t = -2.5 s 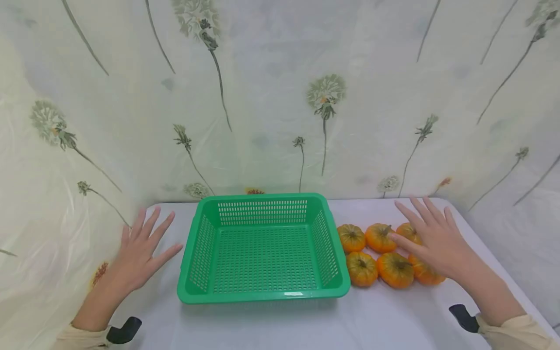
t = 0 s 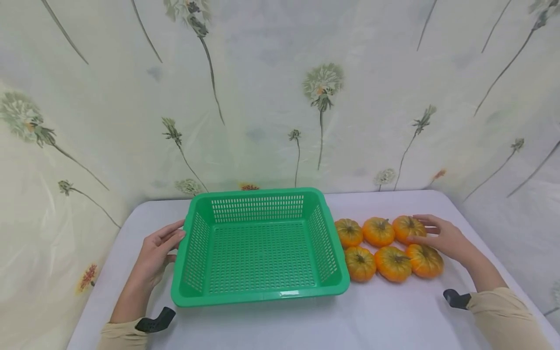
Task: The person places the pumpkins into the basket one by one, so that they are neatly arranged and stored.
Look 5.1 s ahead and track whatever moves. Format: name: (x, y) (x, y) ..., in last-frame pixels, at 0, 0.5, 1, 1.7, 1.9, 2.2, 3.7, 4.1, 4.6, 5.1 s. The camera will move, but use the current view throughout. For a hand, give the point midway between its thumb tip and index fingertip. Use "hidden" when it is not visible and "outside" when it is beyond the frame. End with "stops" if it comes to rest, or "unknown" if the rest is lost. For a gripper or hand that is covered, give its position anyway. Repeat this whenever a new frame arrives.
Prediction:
small orange pumpkin: (409, 229) (413, 224) (415, 213) (385, 209) (374, 209) (361, 208) (279, 214) (262, 220) (244, 229) (236, 233)
right hand: (414, 226) (420, 220) (422, 212) (393, 206) (382, 206) (369, 205) (289, 212) (272, 218) (255, 226) (248, 228)

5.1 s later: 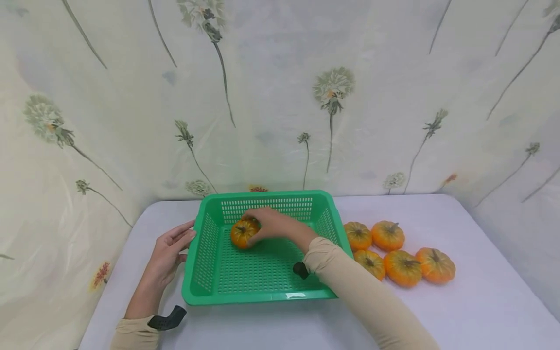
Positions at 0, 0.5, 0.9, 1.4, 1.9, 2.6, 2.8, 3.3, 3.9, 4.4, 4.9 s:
right hand: (256, 230) (255, 229) (255, 229) (255, 227) (254, 224) (259, 217) (262, 214) (282, 204) (309, 205) (337, 207) (367, 209)

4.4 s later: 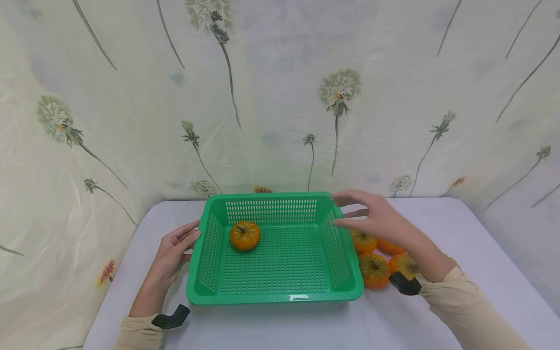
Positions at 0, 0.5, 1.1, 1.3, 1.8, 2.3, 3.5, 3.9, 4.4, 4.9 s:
small orange pumpkin: (442, 270) (442, 270) (442, 270) (442, 270) (442, 270) (442, 270) (444, 271) (444, 268) (441, 257) (429, 247)
right hand: (342, 210) (373, 211) (411, 223) (418, 229) (428, 246) (436, 255) (444, 259) (445, 255) (441, 248) (430, 239)

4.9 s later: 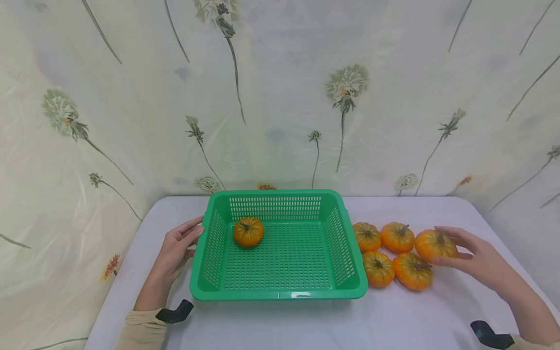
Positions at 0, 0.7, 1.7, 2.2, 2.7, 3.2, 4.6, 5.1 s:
small orange pumpkin: (436, 247) (410, 233) (362, 220) (340, 218) (323, 219) (304, 220) (281, 230) (277, 230)
right hand: (436, 239) (412, 226) (364, 215) (344, 215) (327, 215) (309, 216) (288, 227) (284, 227)

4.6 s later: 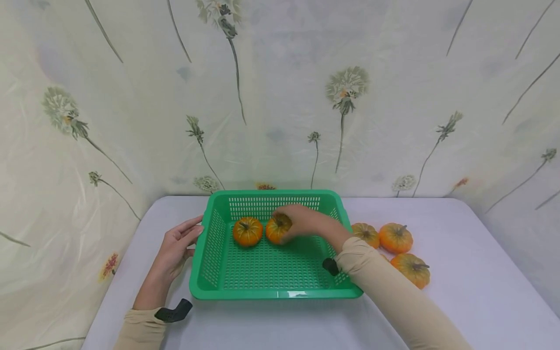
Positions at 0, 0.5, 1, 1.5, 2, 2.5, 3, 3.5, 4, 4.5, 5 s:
right hand: (287, 228) (283, 227) (282, 228) (283, 227) (285, 225) (292, 222) (297, 218) (311, 214) (328, 213) (352, 216) (375, 225)

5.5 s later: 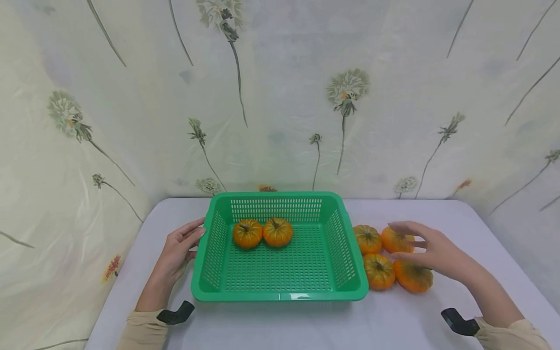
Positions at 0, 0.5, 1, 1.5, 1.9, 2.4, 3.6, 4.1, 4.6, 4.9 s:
small orange pumpkin: (413, 274) (413, 274) (413, 274) (414, 274) (414, 274) (414, 273) (416, 269) (415, 262) (406, 251) (396, 243)
right hand: (395, 238) (406, 256) (413, 265) (416, 266) (415, 265) (416, 265) (418, 261) (417, 253) (408, 242) (399, 237)

